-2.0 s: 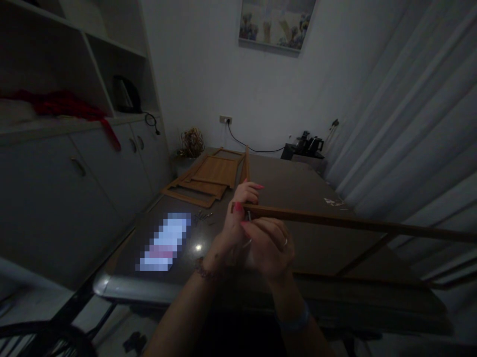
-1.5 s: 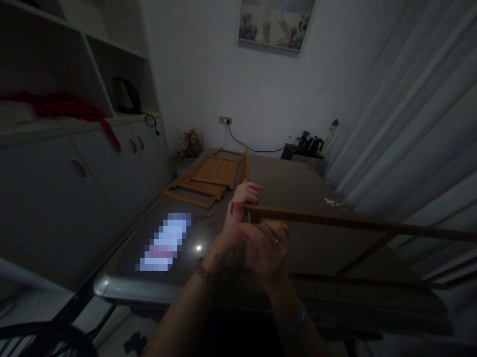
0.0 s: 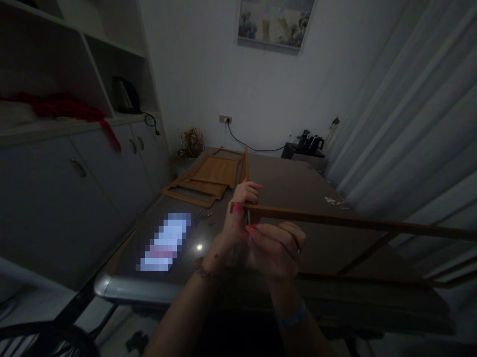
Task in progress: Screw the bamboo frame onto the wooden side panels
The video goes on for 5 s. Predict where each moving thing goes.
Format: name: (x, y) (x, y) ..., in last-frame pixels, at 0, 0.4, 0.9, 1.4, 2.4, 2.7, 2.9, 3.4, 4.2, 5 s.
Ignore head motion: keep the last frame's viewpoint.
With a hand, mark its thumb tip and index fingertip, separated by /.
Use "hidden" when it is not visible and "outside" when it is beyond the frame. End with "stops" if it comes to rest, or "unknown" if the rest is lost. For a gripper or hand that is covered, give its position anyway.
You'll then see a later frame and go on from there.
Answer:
long bamboo frame: (358, 222) (361, 223) (359, 222) (358, 225) (365, 227) (365, 227) (367, 227) (367, 230) (372, 233) (375, 233)
right hand: (247, 233)/(248, 235) (250, 232)/(249, 231) (248, 232)/(244, 229) (254, 239)/(250, 237) (270, 238)/(268, 241) (270, 239)/(268, 239) (267, 241)/(277, 254) (253, 215)/(255, 222) (254, 216)/(251, 229) (273, 248)/(269, 250)

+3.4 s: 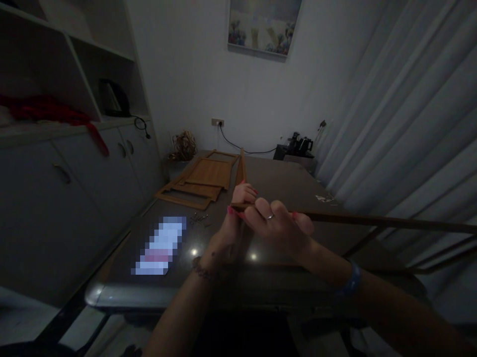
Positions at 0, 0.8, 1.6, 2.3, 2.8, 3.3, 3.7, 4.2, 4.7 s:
long bamboo frame: (350, 220) (355, 222) (357, 222) (363, 219) (360, 218) (375, 220) (368, 223) stops
wooden side panel: (241, 175) (239, 176) (240, 174) (244, 174) (244, 177) (248, 181) (272, 167) (282, 175) (257, 188)
left hand: (227, 212)/(255, 210) (227, 211)/(256, 207) (229, 211)/(252, 211) (231, 209)/(250, 211) (231, 206)/(252, 210) (236, 207)/(263, 205) (240, 205)/(264, 207) (240, 211)/(265, 209) (242, 214)/(256, 189)
right hand: (249, 212)/(251, 220) (250, 213)/(247, 226) (269, 243)/(265, 246) (285, 248)/(290, 253) (233, 165)/(250, 171) (238, 172)/(239, 173) (278, 151)/(278, 154) (291, 151)/(284, 153) (254, 164)/(253, 168)

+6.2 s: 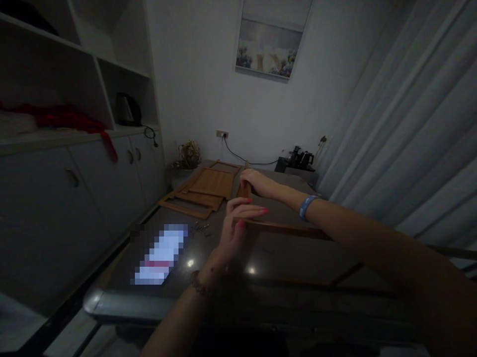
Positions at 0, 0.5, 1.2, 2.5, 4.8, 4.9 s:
long bamboo frame: (343, 238) (338, 232) (339, 233) (340, 233) (326, 240) (328, 240)
wooden side panel: (245, 195) (241, 195) (240, 196) (244, 197) hidden (247, 220)
right hand: (249, 186)/(243, 189) (245, 196)/(242, 203) (240, 203)/(242, 204) (242, 199)/(243, 203) (259, 217)/(271, 225) (259, 217)/(271, 225)

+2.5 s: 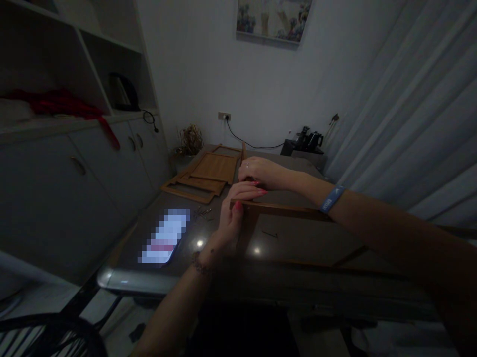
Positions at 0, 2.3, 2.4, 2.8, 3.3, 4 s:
long bamboo frame: (350, 217) (333, 225) (336, 224) (337, 227) (344, 229) (365, 219)
wooden side panel: (244, 180) hidden (248, 204) (247, 207) (248, 204) (246, 175)
right hand: (243, 183)/(244, 187) (260, 200)/(274, 209) (259, 200)/(274, 209) (255, 203)/(275, 207) (257, 203)/(270, 201) (277, 228)/(281, 233)

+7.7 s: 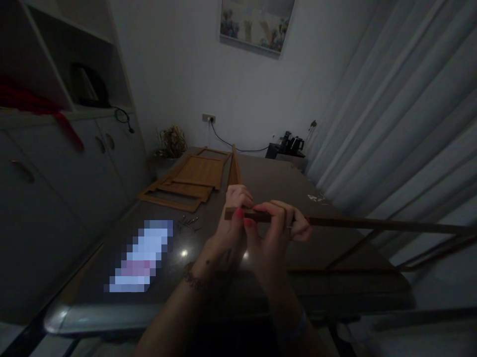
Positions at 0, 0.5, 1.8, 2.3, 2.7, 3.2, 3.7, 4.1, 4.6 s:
small metal hex key: hidden hidden (263, 239) (261, 240) (258, 242) (249, 230) (249, 227) (246, 229) (244, 226)
right hand: (245, 218)/(255, 210) (241, 217)/(256, 211) (259, 238)/(266, 235) (264, 240)/(264, 240) (273, 276)/(266, 267) (252, 251)/(247, 248) (255, 244)/(251, 245) (243, 248)/(242, 249) (241, 243)/(238, 237)

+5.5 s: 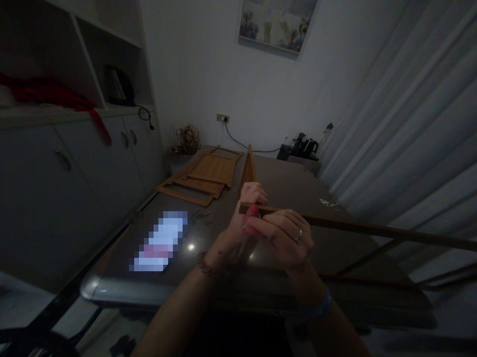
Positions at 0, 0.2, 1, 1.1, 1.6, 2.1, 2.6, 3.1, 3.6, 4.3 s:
long bamboo frame: (363, 228) (363, 228) (365, 228) (364, 228) (365, 228) (367, 229) (366, 228) (370, 229) (373, 229) (375, 230)
small metal hex key: (259, 223) (258, 220) (261, 232) (259, 227) (258, 219) (259, 233) (259, 221) stops
right hand: (249, 225)/(249, 225) (251, 234)/(248, 226) (257, 218)/(257, 225) (256, 219)/(256, 224) (253, 231)/(251, 222) (257, 226)/(255, 223) (257, 221)/(254, 224) (261, 237)/(251, 224) (259, 230)/(256, 227) (259, 240)/(250, 232)

